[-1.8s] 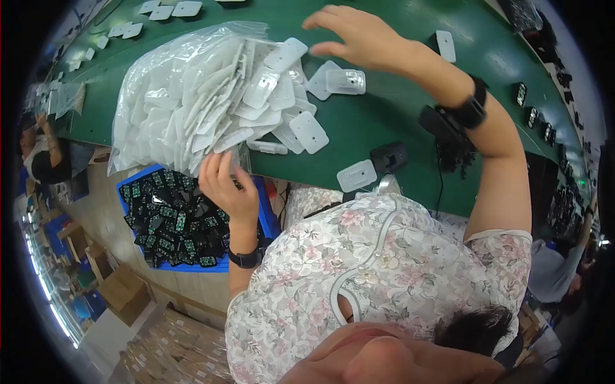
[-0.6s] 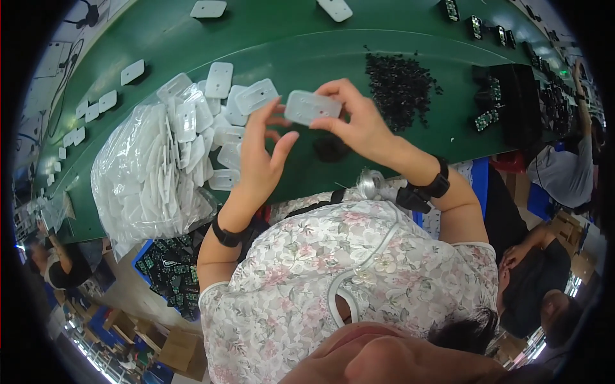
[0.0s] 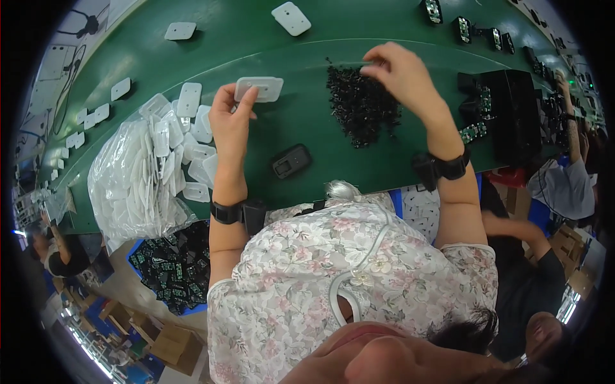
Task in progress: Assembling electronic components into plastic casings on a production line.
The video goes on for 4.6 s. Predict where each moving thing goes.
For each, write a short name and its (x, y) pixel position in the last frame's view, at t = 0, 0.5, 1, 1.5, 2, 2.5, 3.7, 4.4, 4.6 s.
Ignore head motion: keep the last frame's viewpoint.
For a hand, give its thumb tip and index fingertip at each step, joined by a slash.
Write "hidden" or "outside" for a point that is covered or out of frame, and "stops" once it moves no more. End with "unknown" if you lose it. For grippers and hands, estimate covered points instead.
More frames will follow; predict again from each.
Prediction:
translucent white plastic cover: (258, 89) (278, 102) (279, 122) (281, 126) (281, 103) (272, 100) (274, 113) (266, 121) (264, 119)
black plastic casing: (431, 11) (431, 11) (431, 11) (431, 11) (431, 11) (431, 11) (431, 11) (417, 18) (369, 28)
small black plastic pin: hidden hidden (292, 97) (290, 101) (299, 76) (276, 111) hidden hidden hidden
left hand: (251, 89)/(241, 80) (271, 97)/(272, 86) (282, 111)/(278, 101) (281, 112)/(270, 97) (286, 118)/(286, 93) (273, 117)/(276, 109) (274, 125)/(276, 122) (277, 115)/(257, 97) (282, 132)/(260, 103)
right hand: (366, 66)/(369, 57) (359, 94)/(360, 85) (300, 96)/(295, 90) (296, 101)/(296, 90) (305, 76)/(308, 72) (287, 113)/(289, 108) (285, 123)/(295, 109) (411, 11)/(425, 5) (370, 27)/(375, 19)

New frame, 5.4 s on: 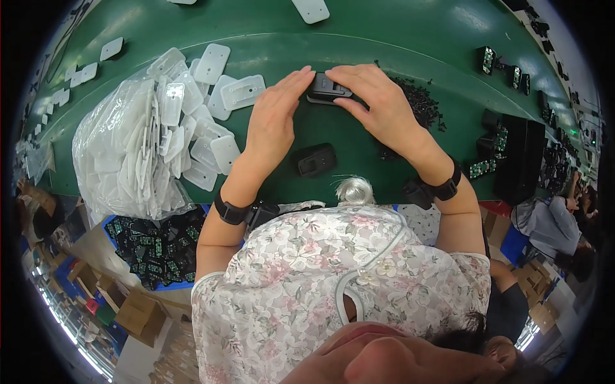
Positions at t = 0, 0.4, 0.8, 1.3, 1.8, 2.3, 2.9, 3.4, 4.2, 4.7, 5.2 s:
black plastic casing: (328, 89) (359, 64) (353, 67) (339, 85) (328, 86) (330, 90) (327, 86) (324, 91) (352, 76) (324, 91) (331, 91)
green circuit board: hidden hidden (325, 67) (321, 78) (322, 90) (326, 90) (321, 87) (319, 88) (350, 75) hidden hidden
left hand: (290, 102)/(310, 73) (313, 92)/(317, 67) (346, 83)/(321, 59) (337, 89)/(305, 81) (309, 80)/(304, 86) (311, 80)/(301, 79) (316, 86)/(307, 66) (320, 89)/(313, 76) (317, 96)/(300, 56) (291, 102)/(309, 69) (294, 108)/(320, 80)
right hand: (342, 101)/(332, 74) (372, 68)/(367, 48) (375, 74)/(354, 53) (361, 86)/(336, 63) (351, 86)/(328, 65) (352, 91)/(330, 74) (329, 94)/(325, 65) (331, 95)/(322, 71) (374, 81)/(358, 57) (341, 101)/(333, 77) (344, 105)/(329, 85)

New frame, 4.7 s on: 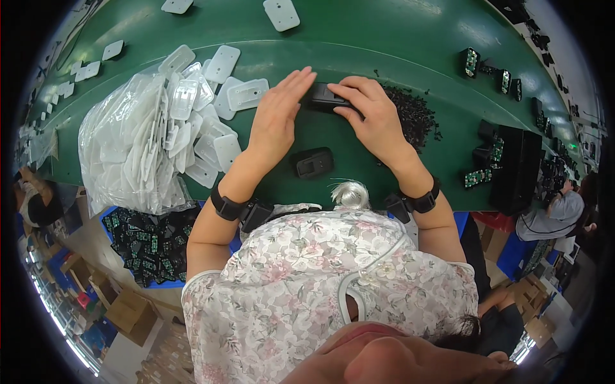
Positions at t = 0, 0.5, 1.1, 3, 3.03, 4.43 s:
translucent white plastic cover: hidden hidden (328, 90) (389, 10) (390, 11) (358, 6)
translucent white plastic cover: (222, 63) (222, 63) (222, 63) (276, 94) (280, 97) (326, 84)
black plastic casing: (327, 97) (333, 98) (325, 77) outside outside (352, 12)
left hand: (294, 107)/(313, 76) (296, 113)/(322, 87) (313, 90)/(308, 79) (262, 103)/(268, 93) (265, 103)/(272, 95) (318, 83)/(323, 74)
right hand: (342, 108)/(336, 85) (345, 112)/(331, 92) (344, 90)/(337, 62) outside outside (402, 88)/(401, 82)

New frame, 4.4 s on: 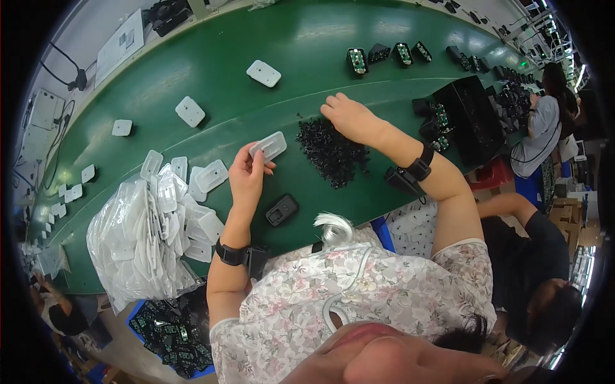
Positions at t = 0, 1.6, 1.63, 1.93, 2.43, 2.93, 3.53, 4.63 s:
translucent white plastic cover: (268, 148) (277, 153) (278, 153) (276, 145) (280, 148) (280, 151) (258, 163) (266, 162)
black plastic casing: (357, 61) (357, 61) (357, 61) (357, 61) (357, 61) (357, 61) (347, 63) (264, 161)
small black plastic pin: hidden (279, 150) (280, 150) (284, 141) (278, 157) (267, 159) (256, 160) hidden
left hand: (260, 150)/(262, 141) (271, 161)/(271, 151) (271, 161)/(272, 152) (269, 156)/(274, 149) (275, 161)/(277, 157) (273, 161)/(275, 159) (243, 147)/(245, 146) (243, 166)/(253, 140)
right hand: (334, 119)/(330, 114) (288, 154)/(292, 152) (289, 153)/(293, 151) (293, 144)/(295, 143) (287, 157)/(290, 155) (284, 155)/(289, 143) (321, 52)/(340, 34) (289, 151)/(273, 132)

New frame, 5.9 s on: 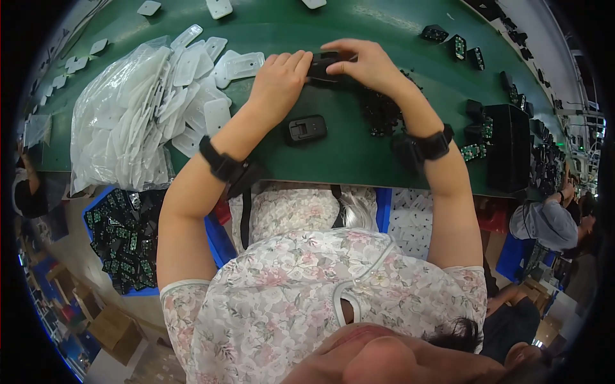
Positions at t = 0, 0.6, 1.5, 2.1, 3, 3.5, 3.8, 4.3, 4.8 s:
translucent white plastic cover: (322, 81) (359, 15) (357, 0) stops
translucent white plastic cover: (245, 65) (258, 66) (272, 50) (338, 67) (336, 61) (339, 70) (303, 64) (284, 68) (296, 70)
black plastic casing: (324, 66) (352, 1) (352, 7) stops
black plastic casing: (434, 34) (434, 34) (434, 34) (434, 34) (434, 34) (434, 34) (434, 34) (398, 39) (333, 44)
small black plastic pin: hidden hidden hidden (354, 65) (330, 69) (309, 63) (298, 61) (299, 65) (300, 69)
left hand: (304, 80)/(313, 51) (269, 57)/(265, 41) (264, 51)/(262, 38) (327, 68)/(338, 56) (326, 69)/(325, 70) (326, 73)/(325, 74) (282, 51)/(288, 54) (291, 80)/(274, 58) (276, 76)/(289, 44)
right hand: (335, 65)/(328, 44) (363, 16)/(368, 2) (391, 67)/(390, 62) (364, 68)/(366, 68) (334, 76)/(342, 74) (336, 76)/(347, 71) (391, 37)/(385, 18) (406, 46)/(408, 32) (351, 55)/(345, 33)

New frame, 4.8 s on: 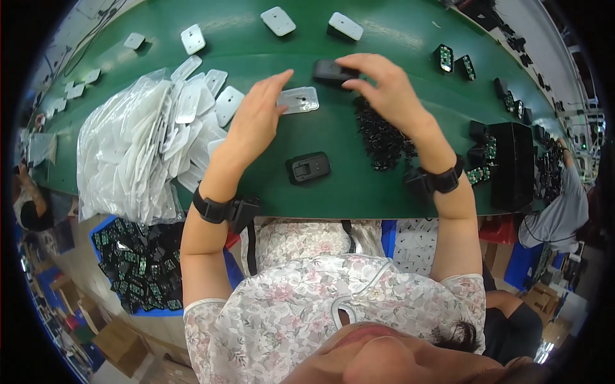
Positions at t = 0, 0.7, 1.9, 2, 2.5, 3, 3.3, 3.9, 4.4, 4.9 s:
translucent white plastic cover: (298, 100) hidden (390, 39) (392, 38) (387, 35) stops
translucent white plastic cover: (228, 106) (228, 106) (233, 98) (234, 98) (262, 88) (304, 76) (329, 87) (339, 96) stops
black plastic casing: (334, 73) (299, 107) (385, 50) (390, 47) (381, 41) stops
small black plastic pin: hidden hidden hidden hidden hidden hidden (426, 124) (388, 115) (337, 106) (340, 96)
left hand: (278, 106)/(290, 73) (271, 125)/(291, 96) (244, 107)/(225, 88) (240, 108)/(223, 92) (221, 98)/(220, 94) (280, 75)/(284, 54) (313, 82)/(320, 75) (331, 104)/(348, 89) (331, 109)/(332, 101) (329, 106)/(330, 88)
right hand: (353, 82)/(346, 60) (320, 106)/(301, 91) (395, 41)/(395, 24) (395, 38)/(394, 28) (415, 46)/(418, 41) (433, 128)/(437, 121) (429, 128)/(434, 127) (349, 102)/(345, 102) (345, 110)/(346, 107) (350, 102)/(351, 102)

